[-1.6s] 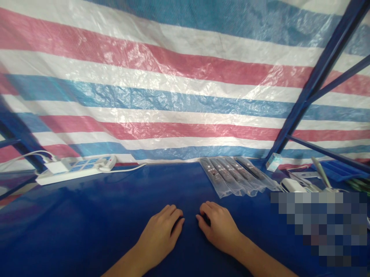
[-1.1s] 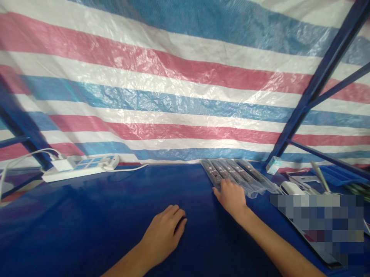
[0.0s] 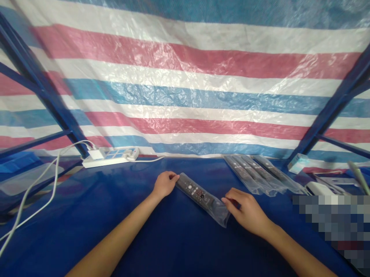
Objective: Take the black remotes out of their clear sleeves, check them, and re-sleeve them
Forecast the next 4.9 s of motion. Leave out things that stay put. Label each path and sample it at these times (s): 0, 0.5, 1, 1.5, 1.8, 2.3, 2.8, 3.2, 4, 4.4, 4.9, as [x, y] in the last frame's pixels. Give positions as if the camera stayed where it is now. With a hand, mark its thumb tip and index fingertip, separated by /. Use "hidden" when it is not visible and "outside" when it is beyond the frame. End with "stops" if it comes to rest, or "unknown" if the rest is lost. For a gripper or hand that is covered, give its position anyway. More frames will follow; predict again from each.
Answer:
black remote control: [200, 198] [200, 195] [200, 193] [212, 191] [224, 201] [219, 197] [196, 197] stops
clear plastic sleeve: [202, 200] [201, 195] [201, 193] [213, 185] [222, 181] [170, 153] [179, 204] [177, 201] [184, 207] stops
black remote control: [241, 172] [241, 172] [241, 172] [241, 172] [241, 172] [241, 172] [241, 172] [240, 170] [219, 190] [222, 196] [219, 191]
clear plastic sleeve: [243, 175] [243, 175] [243, 175] [243, 175] [243, 175] [243, 175] [243, 175] [241, 170] [218, 190] [224, 200] [220, 193]
left hand: [177, 175]/[178, 179] [177, 173]/[177, 176] [177, 170]/[179, 173] [192, 151]/[191, 155] [201, 141]/[197, 147] [153, 115]/[151, 121] [171, 172]/[170, 175] [164, 168]/[162, 166] [202, 169]/[202, 169] [203, 169]/[206, 172] [201, 167]/[202, 171]
right hand: [222, 198]/[228, 208] [228, 194]/[234, 207] [229, 195]/[236, 208] [231, 211]/[233, 209] [222, 219]/[222, 204] [226, 214]/[232, 214] [200, 209]/[209, 210] [232, 183]/[239, 182] [228, 212]/[232, 222] [243, 205]/[247, 219] [246, 204]/[249, 220]

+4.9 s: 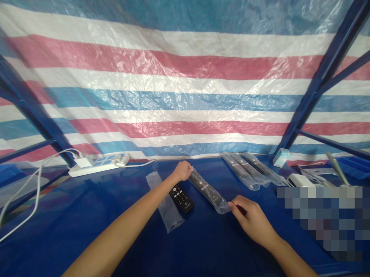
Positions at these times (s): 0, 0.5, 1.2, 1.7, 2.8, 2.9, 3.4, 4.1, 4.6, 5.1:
black remote control: [207, 190] [214, 185] [218, 200] [206, 192] [195, 190] stops
clear plastic sleeve: [209, 192] [213, 183] [215, 166] [171, 177] [175, 194] [181, 196] stops
black remote control: [239, 170] [239, 170] [239, 170] [239, 170] [230, 177] [224, 180] [222, 189] [218, 190] [214, 178] [222, 184]
clear plastic sleeve: [241, 172] [241, 172] [241, 172] [241, 172] [230, 177] [224, 180] [224, 191] [218, 190] [216, 177] [220, 162]
left hand: [190, 168]/[191, 172] [206, 149]/[207, 153] [214, 123]/[213, 129] [152, 149]/[148, 153] [172, 171]/[173, 173] [183, 170]/[183, 172] [208, 167]/[206, 165] [201, 168]/[201, 171] [203, 147]/[203, 150] [218, 132]/[218, 139]
right hand: [230, 200]/[234, 215] [231, 199]/[239, 213] [213, 208]/[218, 204] [215, 204]/[221, 208] [229, 192]/[227, 196] [227, 199]/[224, 205] [239, 195]/[242, 207] [231, 204]/[233, 212] [246, 194]/[243, 201] [224, 204]/[227, 194]

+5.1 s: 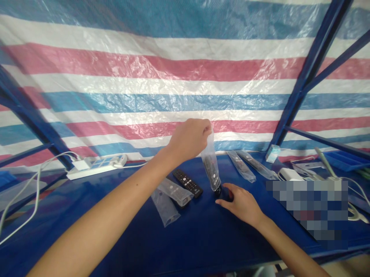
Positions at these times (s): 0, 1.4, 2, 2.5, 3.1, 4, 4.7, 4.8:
black remote control: [214, 179] [200, 183] stops
clear plastic sleeve: [210, 158] [180, 177] [185, 178] stops
black remote control: [240, 165] [237, 163] [223, 181] [223, 183] [220, 187] [222, 173] [226, 187] [227, 181]
clear plastic sleeve: [242, 167] [236, 163] [221, 180] [222, 181] [221, 188] [224, 167] [207, 145] [197, 129]
left hand: [208, 131]/[209, 137] [161, 164]/[163, 164] [205, 164]/[205, 166] [211, 167]/[210, 169] [206, 166]/[204, 170] [214, 135]/[214, 140] [205, 111]/[207, 116] [188, 101]/[189, 107]
right hand: [218, 199]/[221, 189] [240, 173]/[243, 174] [231, 199]/[232, 207] [228, 201]/[231, 209] [234, 195]/[233, 201] [233, 196]/[237, 195] [227, 198]/[230, 199] [229, 197]/[233, 199]

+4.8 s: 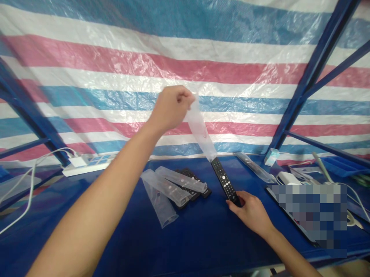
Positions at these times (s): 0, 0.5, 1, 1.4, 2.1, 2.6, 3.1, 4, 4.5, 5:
black remote control: [225, 182] [215, 179] [212, 181] stops
clear plastic sleeve: [200, 129] [193, 175] [190, 172] stops
black remote control: [254, 168] [254, 168] [249, 164] [246, 170] [239, 193] [238, 189] [236, 190] [246, 175] [246, 191] [232, 172]
clear plastic sleeve: [256, 169] [256, 169] [249, 164] [246, 170] [240, 195] [238, 189] [236, 189] [246, 170] [238, 150] [205, 168]
left hand: [191, 102]/[192, 107] [175, 155]/[174, 161] [169, 161]/[170, 163] [188, 160]/[188, 162] [224, 168]/[223, 169] [222, 165]/[221, 164] [223, 167]/[219, 163] [249, 136]/[245, 140] [236, 112]/[234, 119] [185, 152]/[185, 159]
right hand: [228, 199]/[231, 201] [221, 190]/[225, 192] [257, 174]/[260, 173] [244, 182]/[241, 184] [251, 203]/[250, 205] [253, 204]/[251, 208] [254, 204]/[252, 208] [264, 201]/[260, 201] [243, 203]/[245, 198] [238, 185]/[242, 186]

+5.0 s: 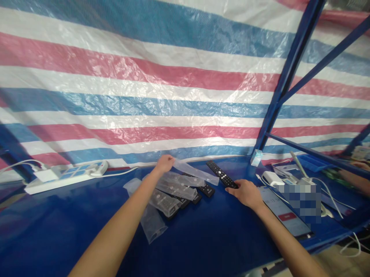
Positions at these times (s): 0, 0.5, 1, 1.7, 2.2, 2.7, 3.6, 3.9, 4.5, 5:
black remote control: [221, 175] [222, 179] [227, 180] [258, 229] [248, 229] [244, 222] [227, 200] [224, 196] [233, 170] [233, 165]
clear plastic sleeve: [195, 172] [193, 171] [196, 171] [219, 179] [220, 180] [220, 184] [227, 201] [224, 196] [233, 170] [233, 165]
left hand: [174, 158]/[175, 164] [206, 163]/[202, 164] [220, 180]/[221, 181] [219, 199]/[222, 203] [220, 201]/[223, 204] [232, 213]/[234, 215] [238, 235]/[239, 234] [221, 249]/[221, 251] stops
right hand: [228, 187]/[231, 188] [224, 186]/[230, 184] [231, 188]/[236, 192] [269, 253]/[275, 245] [262, 253]/[265, 244] [249, 236]/[256, 240] [251, 223]/[250, 219] [232, 209]/[239, 206] [236, 176]/[244, 178] [234, 172]/[242, 170]

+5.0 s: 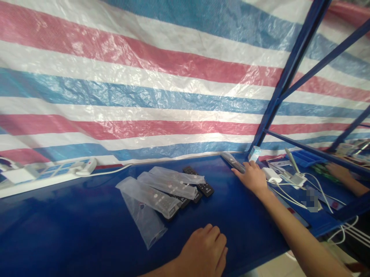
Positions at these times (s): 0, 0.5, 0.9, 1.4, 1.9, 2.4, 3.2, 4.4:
black remote control: [199, 182] [209, 189] [212, 188] [223, 188] [255, 212] [247, 233] [237, 227] [216, 192]
clear plastic sleeve: [177, 175] [172, 176] [187, 171] [204, 181] [207, 180] [206, 179] [201, 174] [215, 191]
black remote control: [234, 162] [240, 167] stops
clear plastic sleeve: [234, 162] [242, 169] stops
left hand: [223, 249]/[222, 249] [205, 177]/[202, 179] [207, 182]/[209, 183] [214, 201]/[213, 203] [211, 201]/[212, 203] [211, 201]/[213, 205] [211, 205]/[216, 204] [227, 220]/[233, 221]
right hand: [234, 169]/[242, 167] [207, 194]/[213, 194] [220, 197]/[224, 196] [232, 202]/[240, 204] [272, 234]/[279, 236] [268, 262]/[275, 263] [248, 247]/[254, 246] [234, 206]/[237, 215]

